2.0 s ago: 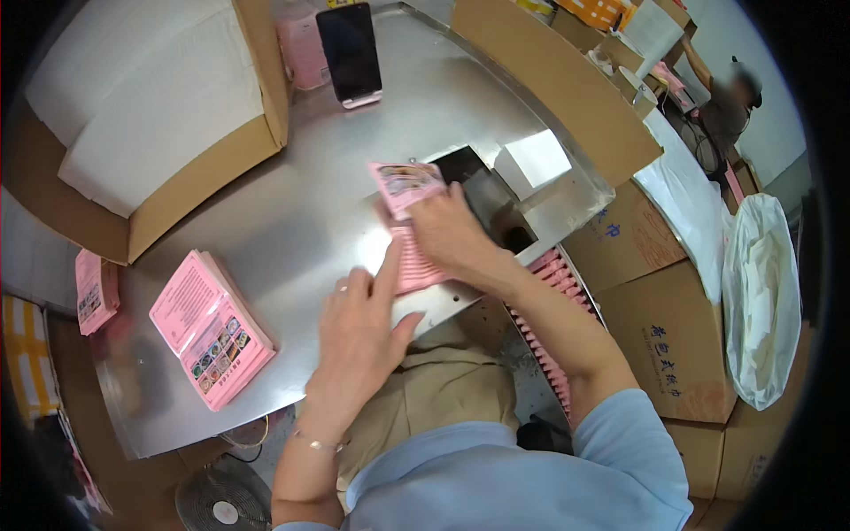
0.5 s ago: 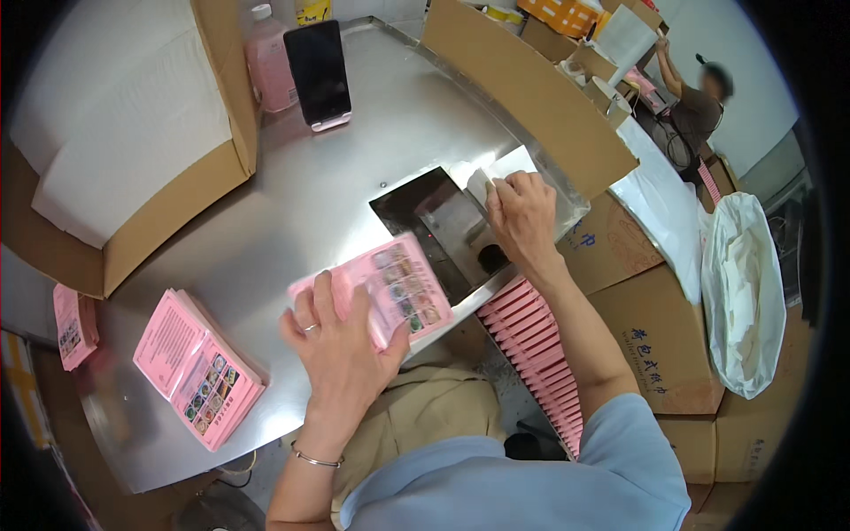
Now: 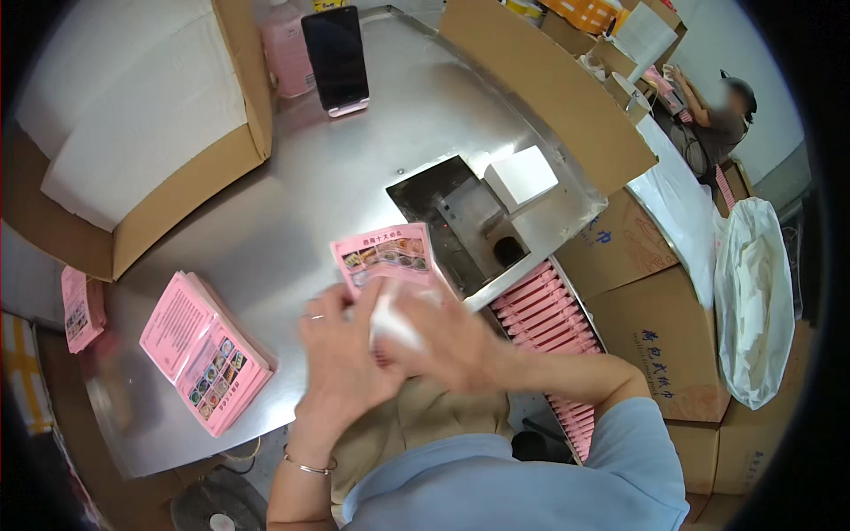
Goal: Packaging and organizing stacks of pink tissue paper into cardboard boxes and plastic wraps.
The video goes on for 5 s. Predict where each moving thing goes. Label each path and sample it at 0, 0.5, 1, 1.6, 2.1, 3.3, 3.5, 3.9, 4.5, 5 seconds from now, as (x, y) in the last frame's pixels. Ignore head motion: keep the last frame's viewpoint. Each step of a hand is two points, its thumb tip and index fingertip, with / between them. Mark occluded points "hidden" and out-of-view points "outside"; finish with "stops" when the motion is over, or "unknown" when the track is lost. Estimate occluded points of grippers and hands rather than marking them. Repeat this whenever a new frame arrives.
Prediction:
pink printed tissue wrapper: (389, 281) (456, 216) (484, 241) hidden hidden hidden hidden hidden hidden hidden
pink printed tissue wrapper: (203, 352) (200, 344) (416, 288) (382, 265) (389, 277) (486, 228) (486, 228) hidden hidden hidden
pink printed tissue wrapper: hidden hidden (205, 354) (205, 354) (205, 354) (171, 325) (351, 299) (370, 270) (342, 312) (342, 312)
long row of white folded tissues: (86, 66) (86, 66) (86, 66) (86, 66) (86, 66) (86, 66) (86, 66) (86, 66) (86, 66) (77, 32)
small bunch of white tissues: hidden hidden (493, 177) (379, 272) hidden hidden hidden hidden hidden hidden
left hand: (398, 341)/(383, 279) (218, 372)/(207, 354) (405, 330)/(410, 298) (395, 309)/(373, 262) (398, 303)/(372, 275) (186, 353)/(186, 343) (346, 324)/(346, 304) (389, 332)/(348, 269) (281, 311)/(250, 261) unknown
right hand: (408, 348)/(387, 323) (474, 214)/(481, 203) (492, 217)/(485, 185) (498, 186)/(508, 180) (512, 180)/(513, 177) (504, 191)/(513, 188) (510, 193)/(511, 178) (373, 302)/(363, 281) (264, 173)/(237, 137) outside

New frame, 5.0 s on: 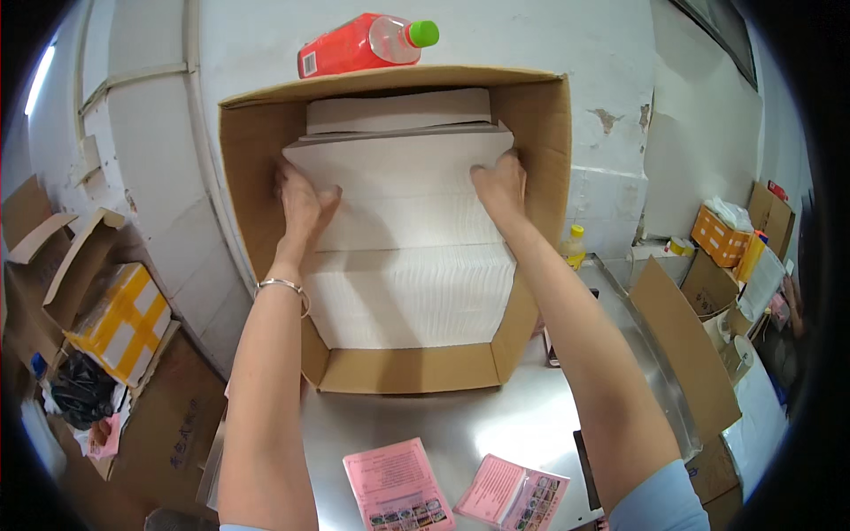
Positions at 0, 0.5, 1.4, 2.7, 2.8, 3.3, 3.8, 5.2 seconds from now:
long row of white folded tissues: (398, 179) (401, 184) (377, 204) (519, 401) (518, 399) (512, 396) (504, 400) hidden
left hand: (340, 191)/(285, 153) (346, 177)/(302, 149) (292, 244)/(213, 179) (461, 404)/(420, 370) (458, 404)/(422, 371) (464, 398)/(439, 367) (463, 397)/(438, 374) (581, 362)/(574, 367)
right hand: (465, 172)/(496, 159) (453, 166)/(501, 136) (462, 223)/(509, 159) (654, 395)/(659, 371) (644, 405)/(640, 379) (542, 420)/(561, 388) (612, 409)/(609, 384) (681, 359)/(681, 349)

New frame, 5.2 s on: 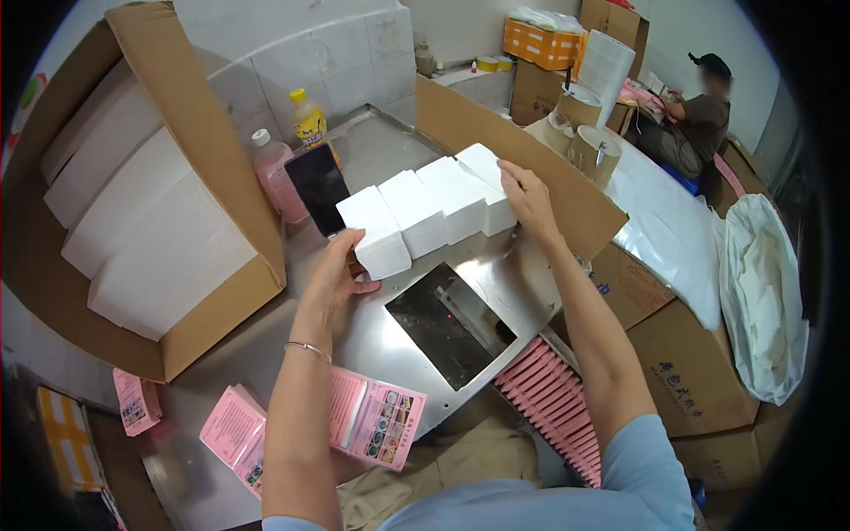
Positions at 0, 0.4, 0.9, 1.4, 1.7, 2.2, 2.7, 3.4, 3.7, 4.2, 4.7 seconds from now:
pink printed tissue wrapper: (365, 416) (365, 416) (365, 416) (368, 416) (370, 411) (361, 401) (380, 398) (469, 326) (469, 326) hidden hidden
pink printed tissue wrapper: (242, 441) (242, 441) (242, 441) (242, 441) (242, 441) (242, 441) (242, 441) (254, 436) (244, 426) (392, 394) (387, 372)
stack of white folded tissues: (489, 186) (530, 239) (527, 253) (509, 268) stops
stack of white folded tissues: (453, 198) (488, 220) (495, 216) stops
stack of white folded tissues: (413, 212) (449, 204) (471, 185) stops
stack of white folded tissues: (373, 231) (409, 195) (447, 164) stops
small bunch of white tissues: hidden hidden hidden hidden (514, 237) (514, 238) (400, 420) hidden hidden hidden hidden
small bunch of white tissues: hidden hidden hidden hidden hidden hidden hidden (517, 237) (519, 230) (402, 433) hidden
left hand: (362, 228)/(370, 233) (396, 192)/(397, 200) (418, 200)/(411, 203) (377, 413)/(362, 385) (378, 408)/(359, 386) (389, 417)/(350, 397) (402, 438)/(376, 392) (260, 464)/(245, 452) (261, 448)/(258, 443) (408, 436)/(380, 391) (407, 409)/(378, 381)
right hand: (507, 174)/(504, 162) (561, 240)/(554, 230) (540, 290)/(534, 265) (525, 262)/(516, 252) (506, 265)/(509, 255) (513, 255)/(516, 251) (419, 446)/(397, 436) (507, 266)/(515, 261) (509, 249)/(515, 257) (416, 438)/(398, 421) (504, 266)/(515, 251)

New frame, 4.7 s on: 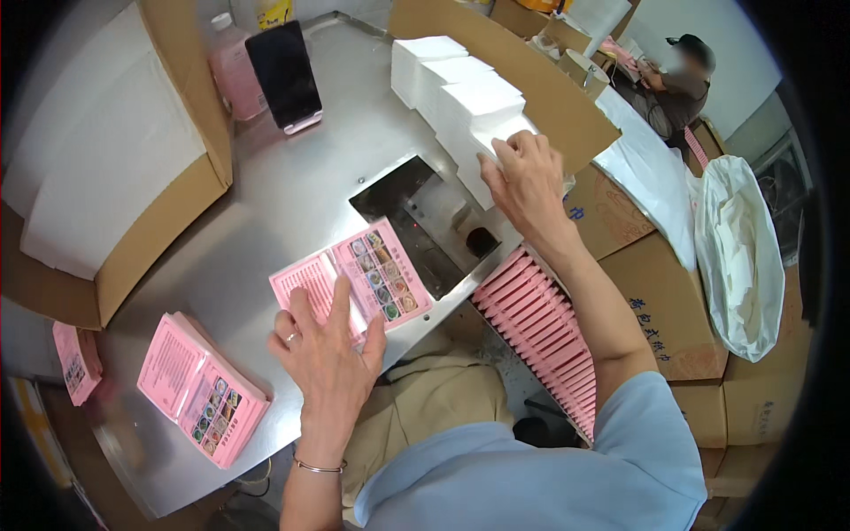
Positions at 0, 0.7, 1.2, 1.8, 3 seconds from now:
pink printed tissue wrapper: (351, 284) (380, 309) (412, 229) (447, 225) hidden
pink printed tissue wrapper: (201, 389) (201, 389) (201, 389) (252, 340) (337, 302)
small bunch of white tissues: (502, 135) (423, 199) hidden hidden hidden
left hand: (375, 330)/(339, 296) (388, 357)/(363, 306) (337, 385)/(333, 350) (252, 370)/(230, 338) (375, 331)/(339, 304)
right hand: (488, 163)/(500, 149) (462, 246)/(434, 215) (421, 234)/(414, 226) (502, 165)/(502, 149) (501, 170)/(499, 162)

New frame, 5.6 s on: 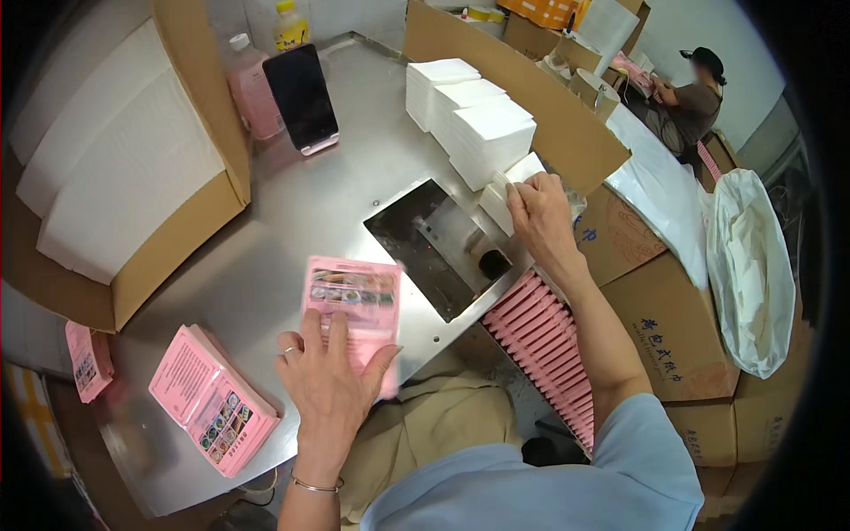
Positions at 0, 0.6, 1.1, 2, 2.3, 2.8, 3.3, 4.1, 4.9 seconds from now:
pink printed tissue wrapper: (351, 325) (367, 315) (454, 244) hidden hidden hidden hidden hidden hidden
pink printed tissue wrapper: (212, 400) (212, 400) (209, 397) (358, 299) (347, 325) (393, 331) (418, 255) (482, 271) hidden
pink printed tissue wrapper: hidden hidden hidden (214, 402) (214, 402) (214, 402) (214, 402) (371, 327) (391, 316)
small bunch of white tissues: (515, 177) (381, 310) hidden hidden hidden hidden hidden hidden hidden
small bunch of white tissues: hidden hidden hidden hidden (515, 184) (478, 197) hidden hidden hidden
small bunch of white tissues: hidden hidden hidden hidden hidden hidden hidden (509, 186) (391, 375)
left hand: (385, 349)/(339, 321) (395, 365)/(361, 299) (226, 430)/(205, 406) (377, 345)/(339, 295) (355, 333)/(328, 295) (392, 362)/(375, 325) (371, 389)/(361, 341) (364, 355)/(366, 332) (389, 374)/(367, 322)
right hand: (508, 196)/(514, 199) (384, 340)/(367, 323) (488, 224)/(488, 214) (338, 347)/(343, 332) (477, 219)/(486, 208) (491, 231)/(480, 207) (421, 250)/(421, 252) (505, 206)/(508, 198) (414, 417)/(396, 402)

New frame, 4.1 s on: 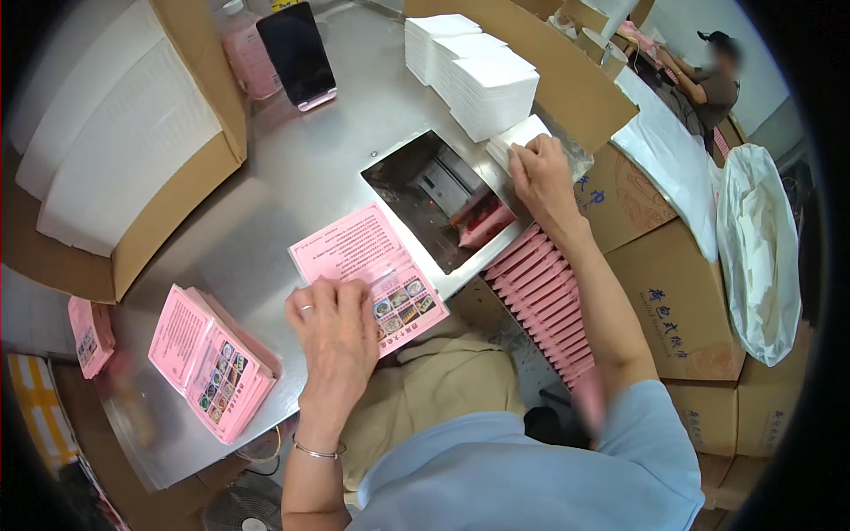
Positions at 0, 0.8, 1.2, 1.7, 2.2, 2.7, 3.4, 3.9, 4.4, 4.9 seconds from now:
pink printed tissue wrapper: (368, 279) (389, 267) (364, 275) (390, 271) (401, 216) (467, 195) hidden hidden hidden hidden
pink printed tissue wrapper: (210, 362) (210, 362) (210, 362) (210, 362) (210, 362) (192, 340) (170, 338) (384, 263) (361, 271) (378, 271)
stack of white folded tissues: (518, 143) (518, 143) (518, 143) (518, 143) (518, 143) (514, 165) hidden hidden hidden hidden
small bunch of white tissues: (515, 139) (387, 329) hidden hidden hidden hidden hidden hidden hidden hidden
small bunch of white tissues: hidden hidden hidden hidden hidden hidden (491, 68) (384, 303) (365, 275) hidden
left hand: (362, 308)/(363, 284) (387, 329)/(364, 273) (386, 302)/(351, 264) (395, 300)/(358, 269) (383, 316)/(363, 246) (233, 365)/(183, 325) (182, 361)/(177, 361) (385, 329)/(365, 279) (396, 306)/(366, 266) (409, 304)/(367, 280)
right hand: (511, 160)/(514, 152) (411, 374)/(392, 358) (479, 197)/(479, 171) (533, 162)/(526, 133) (402, 213)/(396, 198) (514, 166)/(526, 167) (479, 88)/(490, 91) (416, 322)/(389, 297) (461, 98)/(473, 69) (488, 94)/(492, 98)

